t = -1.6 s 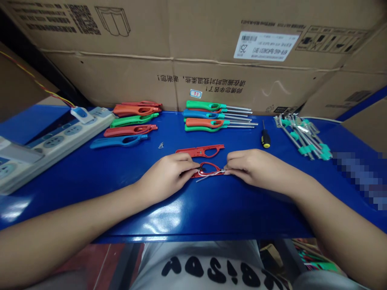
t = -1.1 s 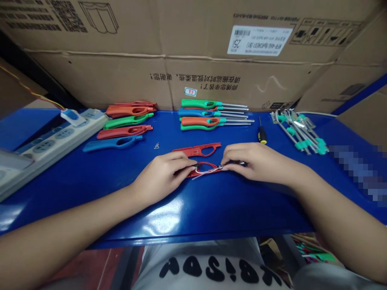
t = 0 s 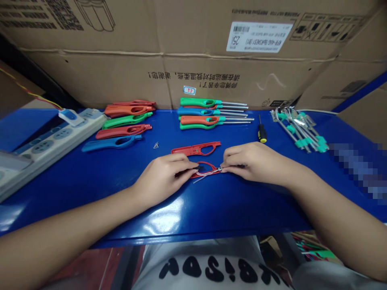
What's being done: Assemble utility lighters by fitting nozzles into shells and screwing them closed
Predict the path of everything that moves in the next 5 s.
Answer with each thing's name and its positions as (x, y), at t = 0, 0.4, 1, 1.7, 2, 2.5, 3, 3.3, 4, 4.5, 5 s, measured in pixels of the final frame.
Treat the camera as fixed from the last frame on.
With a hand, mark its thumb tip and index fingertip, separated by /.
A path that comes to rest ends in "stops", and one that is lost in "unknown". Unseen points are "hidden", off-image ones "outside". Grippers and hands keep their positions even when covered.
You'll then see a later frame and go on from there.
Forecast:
metal nozzle with teal tip: (224, 169) (222, 169) (229, 168) (229, 169) (229, 168) (228, 169) hidden hidden hidden hidden (243, 163)
left hand: (195, 171)/(201, 167) (195, 170)/(201, 167) (189, 168)/(196, 168) (190, 176)/(188, 174) (191, 179)/(193, 173) (195, 177)/(209, 165) (195, 178)/(204, 176) (194, 179)/(203, 180) (191, 179)/(204, 176) (194, 180)/(200, 173) (196, 177)/(199, 171)
right hand: (225, 168)/(224, 173) (224, 170)/(229, 177) (225, 173)/(225, 175) (225, 174)/(225, 174) (219, 176)/(216, 171) (216, 175)/(216, 174) (218, 171)/(222, 169) (219, 171)/(218, 171) (218, 176)/(217, 179) (216, 174)/(215, 178) (210, 168)/(207, 171)

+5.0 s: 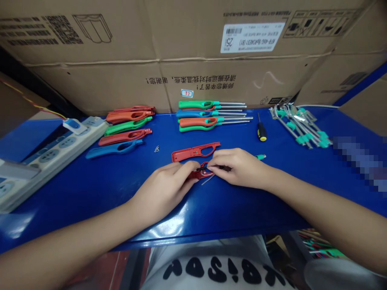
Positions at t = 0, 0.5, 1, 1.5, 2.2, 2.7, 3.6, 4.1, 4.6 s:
teal plastic trigger: hidden hidden hidden hidden (247, 126) (231, 139) (211, 164) (208, 165) (204, 167)
left hand: (197, 179)/(200, 172) (196, 181)/(199, 174) (195, 177)/(200, 170) (191, 177)/(203, 173) (190, 176)/(204, 166) (196, 172)/(194, 173) (194, 166)/(192, 170) (198, 176)/(200, 161) (196, 175)/(200, 166)
right hand: (211, 169)/(208, 172) (210, 169)/(207, 172) (265, 122)/(262, 117) (290, 129)/(286, 124) (245, 128)/(242, 127) (228, 134)/(237, 142) (219, 165)/(220, 165) (216, 166)/(216, 168) (214, 168)/(212, 170)

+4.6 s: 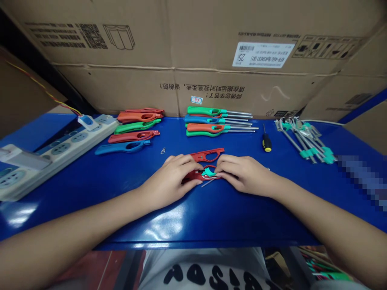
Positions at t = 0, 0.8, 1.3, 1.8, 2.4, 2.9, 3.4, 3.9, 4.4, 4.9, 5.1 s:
red lighter shell half with wiring: (195, 176) (195, 177) (201, 178) (200, 176) (200, 176) (200, 176) (202, 178) (203, 179) (199, 181) stops
clear lighter gas tank: hidden hidden hidden hidden hidden hidden hidden (280, 107) (200, 160) (192, 161) (194, 163)
left hand: (201, 180)/(205, 171) (201, 182)/(205, 171) (201, 182)/(212, 172) (200, 182)/(215, 174) (200, 182)/(214, 176) (200, 182)/(213, 176) (199, 182)/(213, 171) (205, 184)/(214, 169) (198, 158)/(207, 160) (197, 154)/(194, 162) (198, 156)/(195, 164)
right hand: (218, 175)/(216, 177) (219, 180)/(217, 179) (241, 145)/(237, 147) (279, 130)/(283, 124) (281, 128)/(286, 122) (286, 130)/(293, 127) (283, 132)/(289, 130) (281, 114)/(274, 110) (218, 180)/(201, 171) (215, 192)/(208, 187) (214, 187)/(210, 187)

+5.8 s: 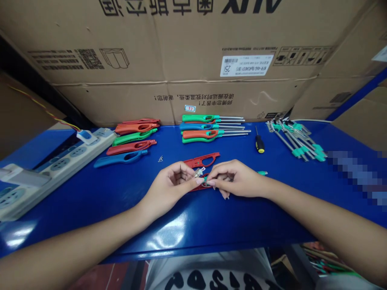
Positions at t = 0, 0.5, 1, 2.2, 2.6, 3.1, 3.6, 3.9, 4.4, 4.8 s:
left hand: (204, 181)/(194, 179) (206, 186)/(197, 183) (206, 185)/(200, 181) (203, 178)/(205, 174) (202, 178)/(204, 174) (202, 179)/(204, 174) (202, 180)/(203, 176) stops
right hand: (208, 184)/(209, 186) (211, 185)/(211, 189) (211, 183)/(211, 186) (211, 179)/(214, 179) (211, 175)/(215, 177) (211, 174)/(214, 176) (211, 176)/(214, 177) stops

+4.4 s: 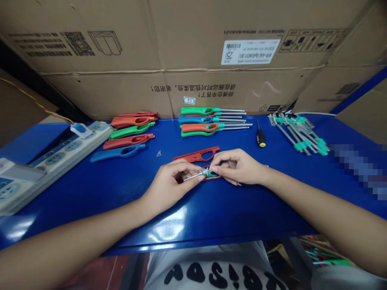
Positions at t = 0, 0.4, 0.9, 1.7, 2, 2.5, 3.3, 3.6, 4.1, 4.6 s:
right hand: (210, 172)/(212, 173) (209, 172)/(211, 173) (210, 165)/(215, 168) (208, 172)/(213, 172) (208, 173)/(214, 173) (209, 169)/(215, 172) (209, 168)/(213, 168) (208, 170)/(213, 170) (207, 171)/(212, 171) (208, 162)/(214, 166)

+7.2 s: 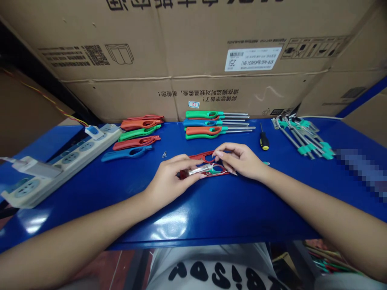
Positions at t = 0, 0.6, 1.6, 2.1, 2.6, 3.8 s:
left hand: (204, 175)/(206, 166) (197, 177)/(198, 175) (200, 175)/(202, 174) (199, 176)/(202, 175) (199, 174)/(203, 175) (207, 192)/(214, 175)
right hand: (216, 153)/(215, 158) (217, 153)/(216, 155) (214, 174)/(206, 171) (214, 178)/(206, 176) (214, 176)/(206, 175) (227, 171)/(225, 173)

